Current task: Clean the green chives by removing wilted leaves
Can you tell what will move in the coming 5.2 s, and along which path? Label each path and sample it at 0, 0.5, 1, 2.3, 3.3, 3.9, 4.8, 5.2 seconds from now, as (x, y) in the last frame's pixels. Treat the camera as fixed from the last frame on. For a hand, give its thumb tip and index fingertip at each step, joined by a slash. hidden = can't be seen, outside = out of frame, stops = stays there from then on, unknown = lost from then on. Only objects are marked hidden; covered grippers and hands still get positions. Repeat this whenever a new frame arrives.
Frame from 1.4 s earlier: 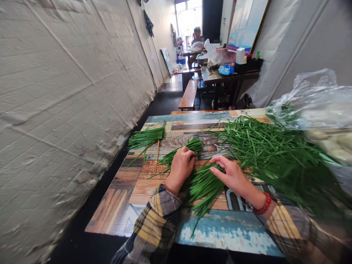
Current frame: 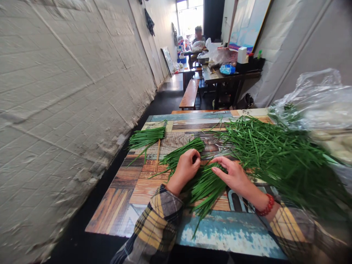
left hand: (198, 159)/(201, 160) (206, 162)/(209, 164) (207, 163)/(210, 164) (206, 164)/(210, 166) (195, 161)/(198, 164) (204, 161)/(207, 163) (207, 163)/(210, 165) (210, 164)/(211, 167)

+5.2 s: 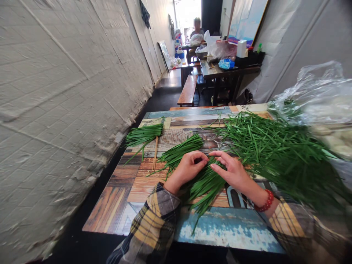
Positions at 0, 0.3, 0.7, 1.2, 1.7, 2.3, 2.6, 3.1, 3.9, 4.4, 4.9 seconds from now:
bunch of chives threaded on a skewer: (207, 182) (207, 183) (203, 180) (192, 168) (192, 195) (188, 217) (190, 224) (188, 211) (186, 225) (194, 248) (194, 246)
left hand: (208, 161)/(209, 164) (208, 160)/(210, 163) (209, 162)/(206, 162) (193, 180)/(183, 174) unknown
right hand: (212, 165)/(209, 156) (212, 164)/(210, 157) (215, 159)/(209, 152) (233, 178)/(221, 171) unknown

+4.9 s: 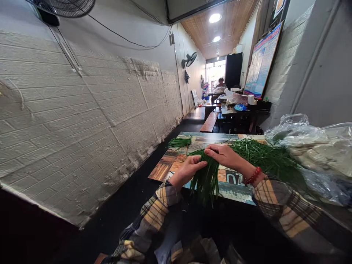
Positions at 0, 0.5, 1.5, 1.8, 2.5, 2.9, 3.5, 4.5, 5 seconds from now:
bunch of chives threaded on a skewer: (206, 176) (200, 181) (172, 140) (180, 143) (179, 143) (181, 140) stops
left hand: (208, 164)/(208, 167) (200, 168)/(201, 167) (159, 156)/(163, 155) (177, 156)/(179, 157) (179, 159)/(182, 160) (181, 160)/(182, 160) (182, 161)/(182, 161) (184, 160)/(183, 160) unknown
right hand: (205, 153)/(206, 158) (211, 153)/(208, 158) (185, 143)/(186, 145) (184, 150)/(186, 151) (182, 154)/(183, 156) (187, 162)/(186, 164) (209, 167)/(206, 162) (216, 159)/(214, 156) (331, 172)/(324, 168)

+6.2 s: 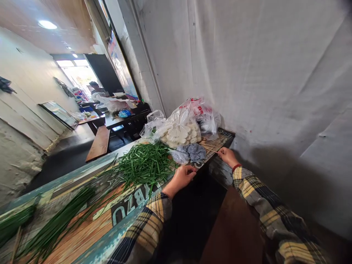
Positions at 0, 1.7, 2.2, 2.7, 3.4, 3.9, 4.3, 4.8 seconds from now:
thin bamboo skewer: (212, 152) (210, 163) (195, 169) (164, 181) (92, 206) (106, 189) (99, 201) (116, 206)
left hand: (195, 173)/(197, 174) (193, 188)/(194, 188) (189, 189)/(191, 189) (165, 197)/(171, 194) (76, 239)/(85, 237) (98, 211)/(99, 212) (75, 217)/(79, 217) (66, 221)/(72, 218)
right hand: (217, 151)/(217, 149) (219, 151)/(219, 151) (237, 144)/(235, 146) unknown

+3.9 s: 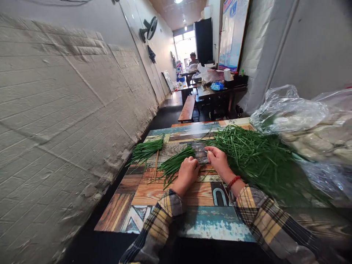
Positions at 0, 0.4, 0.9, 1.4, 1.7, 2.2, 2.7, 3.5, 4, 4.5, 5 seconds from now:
thin bamboo skewer: (207, 153) (203, 161) (220, 178) (226, 184) (223, 180) (225, 189) (224, 186) (222, 187) (223, 185) (223, 186) (228, 187)
single chive stalk: hidden hidden hidden hidden hidden hidden hidden hidden hidden (195, 163) (201, 157)
left hand: (197, 167)/(198, 168) (189, 165)/(189, 164) (182, 161)/(184, 161) (187, 171)/(187, 174) (194, 170)/(195, 173) (180, 158)/(183, 160) (182, 160)/(185, 161) (180, 164)/(180, 159) (187, 165)/(188, 166) (192, 170)/(192, 170) (188, 164)/(187, 164)
right hand: (208, 152)/(205, 150) (200, 159)/(198, 157) (202, 160)/(204, 163) (209, 151)/(207, 152) (207, 152)/(205, 153) (205, 163)/(205, 162) (205, 164)/(205, 167) (203, 162)/(202, 165) (201, 160)/(200, 162) (202, 157)/(201, 156) (218, 146)/(218, 148)

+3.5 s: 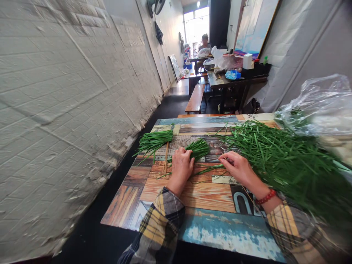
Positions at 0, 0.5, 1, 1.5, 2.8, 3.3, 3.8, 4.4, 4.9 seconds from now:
thin bamboo skewer: (245, 191) (248, 189) (251, 191) (257, 192) (242, 205) stops
single chive stalk: hidden hidden (213, 160) (222, 154) (197, 205) (196, 198) stops
left hand: (193, 158)/(192, 154) (203, 162)/(204, 162) (209, 167)/(209, 168) (205, 160)/(203, 160) (214, 167)/(212, 170) (207, 161)/(206, 165) (210, 164)/(208, 167) stops
right hand: (222, 159)/(219, 162) (221, 158)/(217, 159) (224, 154)/(220, 152) (245, 143)/(244, 145) (215, 162)/(214, 164) (215, 165)/(213, 168) (212, 168)/(210, 174) (212, 168)/(208, 168) (213, 168)/(208, 169)

